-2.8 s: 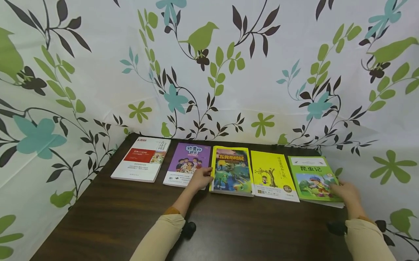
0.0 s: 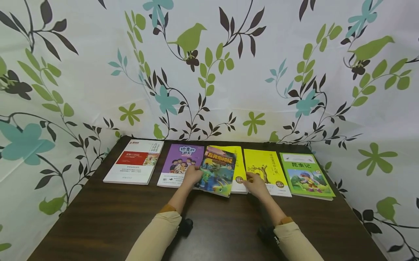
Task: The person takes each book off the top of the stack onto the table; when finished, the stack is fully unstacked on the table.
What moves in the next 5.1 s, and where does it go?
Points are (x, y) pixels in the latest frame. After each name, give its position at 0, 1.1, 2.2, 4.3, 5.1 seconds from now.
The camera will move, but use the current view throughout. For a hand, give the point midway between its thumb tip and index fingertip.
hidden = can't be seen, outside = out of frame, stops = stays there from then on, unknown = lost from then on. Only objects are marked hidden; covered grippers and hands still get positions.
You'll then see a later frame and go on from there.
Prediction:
dark cartoon adventure book: (215, 171) (197, 173) (169, 174) hidden (105, 220)
left hand: (198, 173) (178, 173) (146, 177) unknown

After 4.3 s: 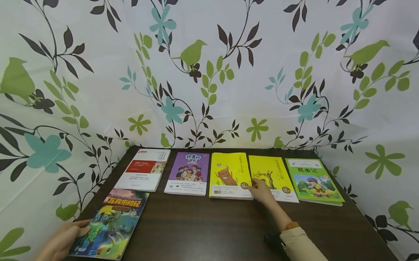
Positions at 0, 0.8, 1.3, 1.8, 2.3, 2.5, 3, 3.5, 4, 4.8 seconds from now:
yellow book with cartoon log: (230, 175) (230, 175) (230, 175) (230, 175) (230, 175) (230, 175) (230, 175) (229, 174) (227, 174) (218, 174)

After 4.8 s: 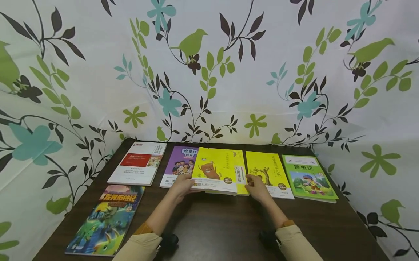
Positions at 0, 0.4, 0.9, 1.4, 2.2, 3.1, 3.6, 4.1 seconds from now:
yellow book with cartoon log: (215, 170) (201, 171) (186, 178) (177, 189) (165, 212) (164, 220) (164, 225) (164, 225)
left hand: (194, 182) (177, 185) (160, 194) (148, 206) (130, 234) unknown

